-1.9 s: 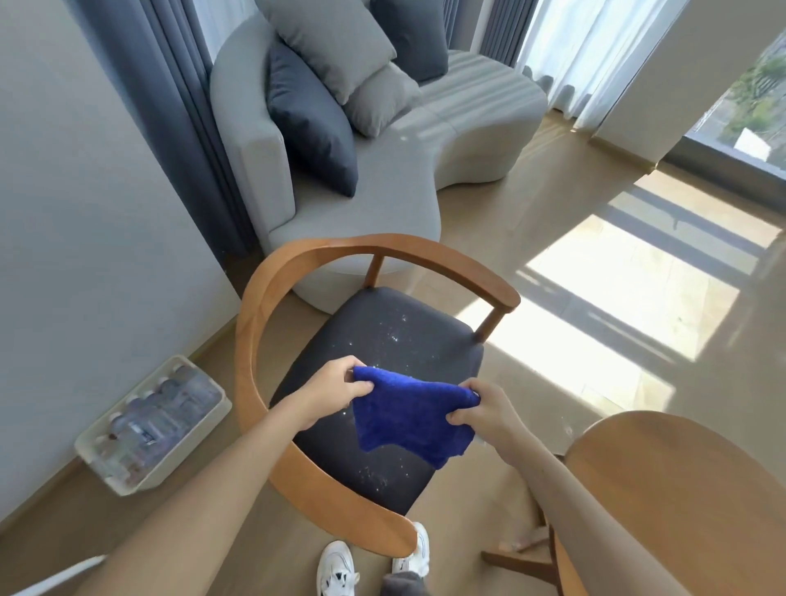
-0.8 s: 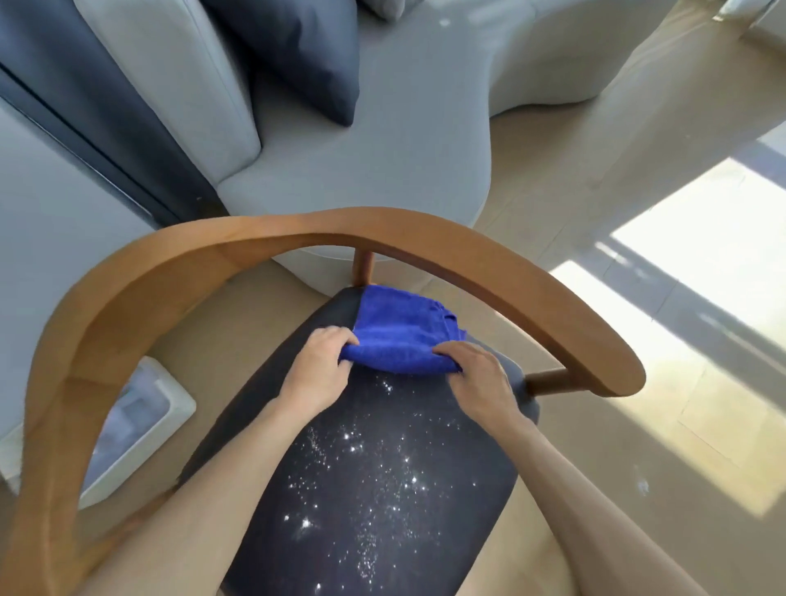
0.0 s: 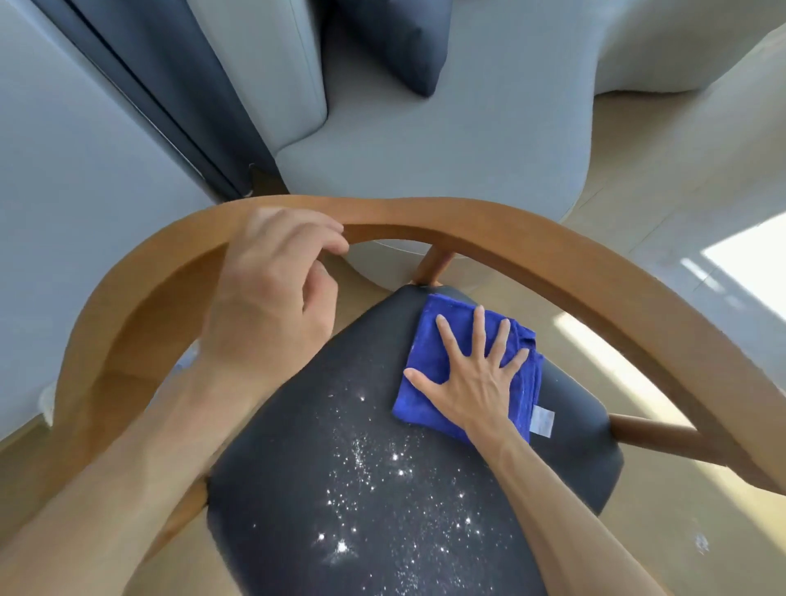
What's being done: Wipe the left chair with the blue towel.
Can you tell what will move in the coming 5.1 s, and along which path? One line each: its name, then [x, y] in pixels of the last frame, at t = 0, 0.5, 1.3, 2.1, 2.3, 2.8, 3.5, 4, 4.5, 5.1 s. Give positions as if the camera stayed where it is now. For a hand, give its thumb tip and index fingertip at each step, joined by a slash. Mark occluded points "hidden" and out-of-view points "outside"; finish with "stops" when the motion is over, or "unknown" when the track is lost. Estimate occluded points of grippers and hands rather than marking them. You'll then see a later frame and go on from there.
blue towel: [470, 366] [467, 369] [467, 355] [450, 356] [453, 352] [383, 356] [285, 443] [312, 425] [509, 364] [526, 383]
left hand: [302, 257]/[330, 246] [229, 238]/[217, 198] [223, 237]/[205, 194] [220, 236]/[203, 194] [222, 235]/[204, 192] [223, 234]/[205, 191] [222, 236]/[202, 195] [225, 235]/[203, 198] [232, 235]/[210, 196] [227, 233]/[203, 195]
right hand: [408, 371]/[441, 320] [397, 398]/[435, 339] [417, 358]/[451, 345] [406, 353]/[437, 326] [411, 340]/[439, 325] [331, 354]/[358, 341] [247, 497]/[255, 444] [300, 438]/[294, 417] [503, 368]/[513, 339] [495, 366]/[516, 360]

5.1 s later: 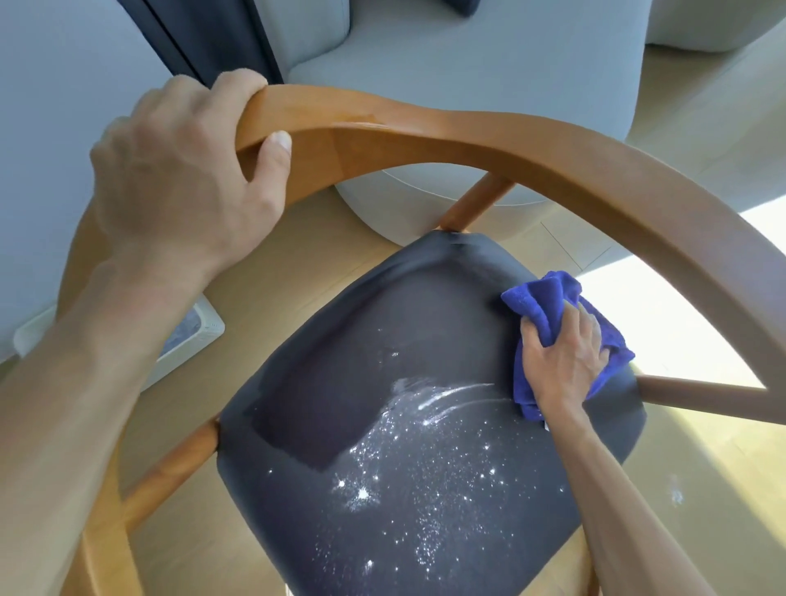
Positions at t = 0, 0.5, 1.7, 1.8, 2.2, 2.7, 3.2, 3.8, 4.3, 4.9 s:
blue towel: [562, 338] [448, 332] [332, 528] [337, 532] [395, 509] [568, 414] [569, 443] [368, 594] outside [614, 438]
left hand: [274, 121]/[240, 72] [275, 149]/[253, 71] [230, 476]/[226, 407] [230, 471]/[223, 406] [249, 442]/[239, 395] [351, 456]/[348, 417] [353, 462]/[344, 422] [332, 494]/[326, 451] [318, 498]/[310, 455] [323, 491]/[316, 448]
right hand: [531, 319]/[552, 314] [407, 336]/[434, 322] [303, 577]/[312, 533] [312, 583]/[315, 539] [388, 530]/[380, 501] [560, 429]/[570, 399] [558, 445]/[575, 426] outside/[357, 592] outside [605, 443]/[617, 420]

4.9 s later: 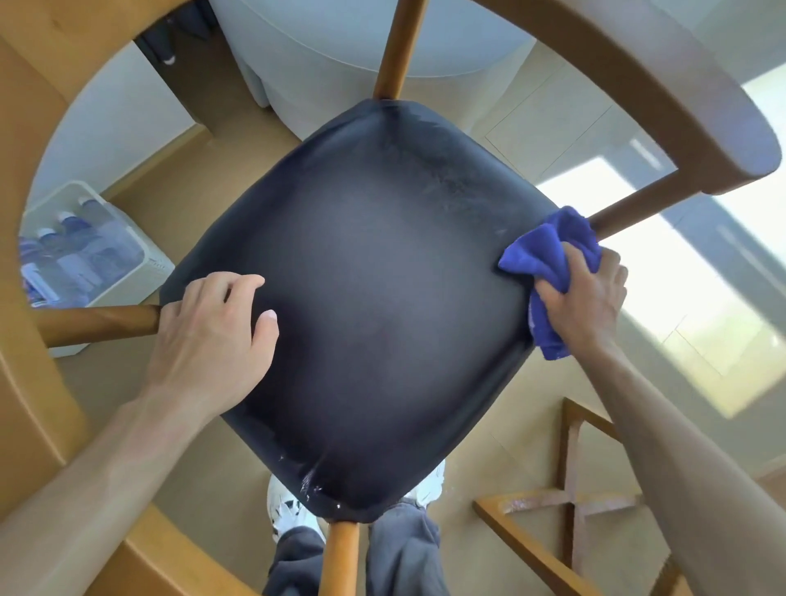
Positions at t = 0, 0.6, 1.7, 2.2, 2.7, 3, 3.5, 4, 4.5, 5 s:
blue towel: [553, 270] [382, 330] [376, 424] [290, 344] [210, 270] [311, 178] [534, 204] [362, 246] [298, 409] [490, 301]
left hand: [264, 313]/[255, 281] [264, 291]/[253, 266] [248, 285]/[236, 260] [223, 281]/[209, 261] [212, 277]/[188, 253] [219, 273]/[195, 251] [226, 274]/[206, 245] [247, 285]/[227, 243] [282, 302]/[260, 257] [324, 303]/[300, 254]
right hand: [545, 275]/[554, 255] [366, 357]/[380, 335] [373, 437]/[358, 426] unknown

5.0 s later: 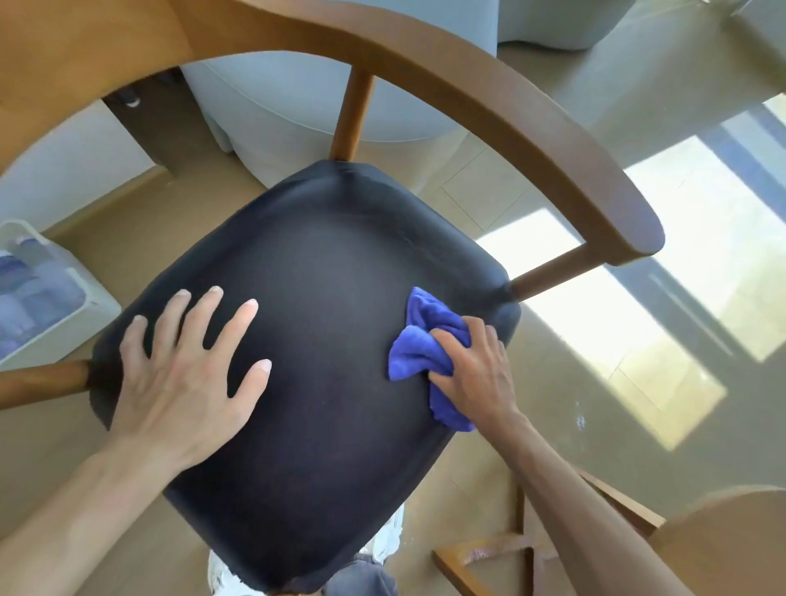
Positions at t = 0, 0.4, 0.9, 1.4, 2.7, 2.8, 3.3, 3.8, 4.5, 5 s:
blue towel: [435, 353] [507, 351] [340, 425] [306, 488] [312, 485] [301, 522] [374, 499] [514, 335] [405, 506] outside
left hand: [263, 365]/[244, 313] [298, 363]/[283, 315] [310, 366]/[299, 317] [307, 388]/[291, 338] [329, 373]/[312, 320] [340, 380]/[323, 324] [351, 386]/[337, 326] [387, 379]/[373, 326] [400, 421]/[390, 357] [370, 440]/[359, 370]
right hand: [439, 367]/[439, 345] [501, 343]/[507, 334] [325, 464]/[338, 436] [309, 501]/[302, 482] [314, 504]/[310, 483] [302, 546]/[291, 522] [395, 493]/[372, 499] [499, 334]/[510, 321] [383, 506]/[412, 484] outside

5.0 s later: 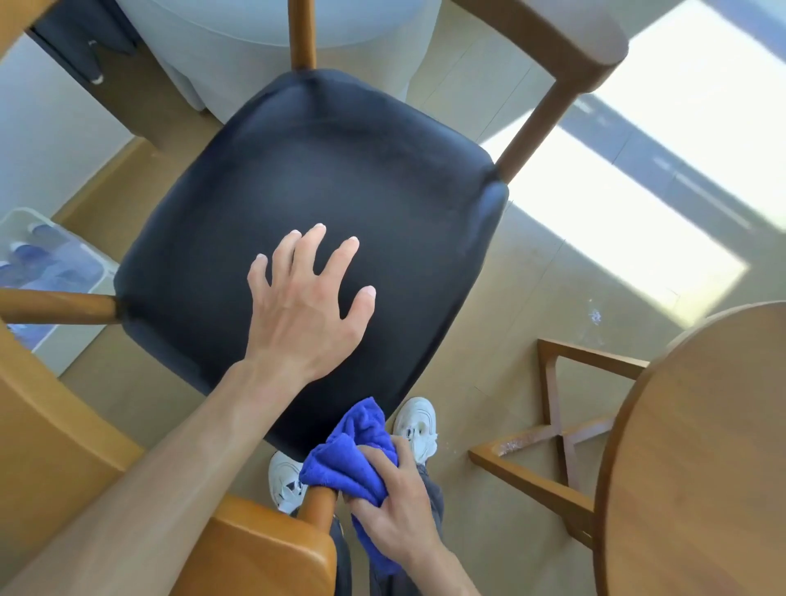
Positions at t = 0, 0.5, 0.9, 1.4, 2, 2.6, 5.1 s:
blue towel: [356, 467] [366, 369] [453, 220] [360, 157] [248, 398] [277, 396] hidden
left hand: [366, 289]/[348, 240] [336, 259]/[316, 225] [296, 229]/[280, 200] [212, 200]/[195, 173] [215, 202]/[196, 179] [192, 208]/[186, 192] [146, 174]/[133, 151]
right hand: [352, 489]/[344, 461] [385, 395]/[361, 375] [459, 225]/[447, 208] [356, 167]/[368, 154] [243, 414]/[226, 401] [289, 424]/[276, 419] unknown

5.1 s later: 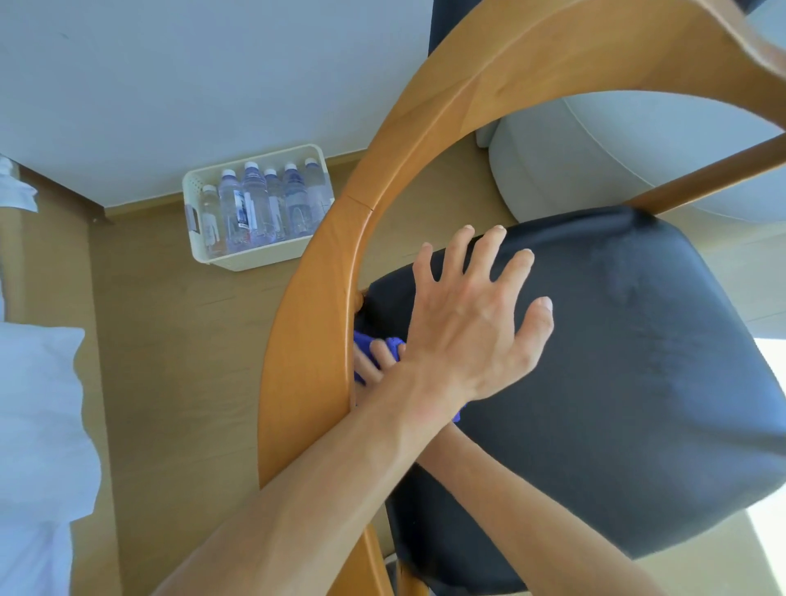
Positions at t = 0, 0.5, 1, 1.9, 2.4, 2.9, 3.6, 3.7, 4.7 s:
blue towel: hidden hidden [445, 542] [745, 415] [563, 493] outside outside outside outside
left hand: [537, 298]/[520, 251] [531, 341]/[514, 291] [561, 396]/[547, 337] [657, 381]/[637, 320] [615, 457]/[618, 359] [600, 563]/[595, 373] outside outside outside

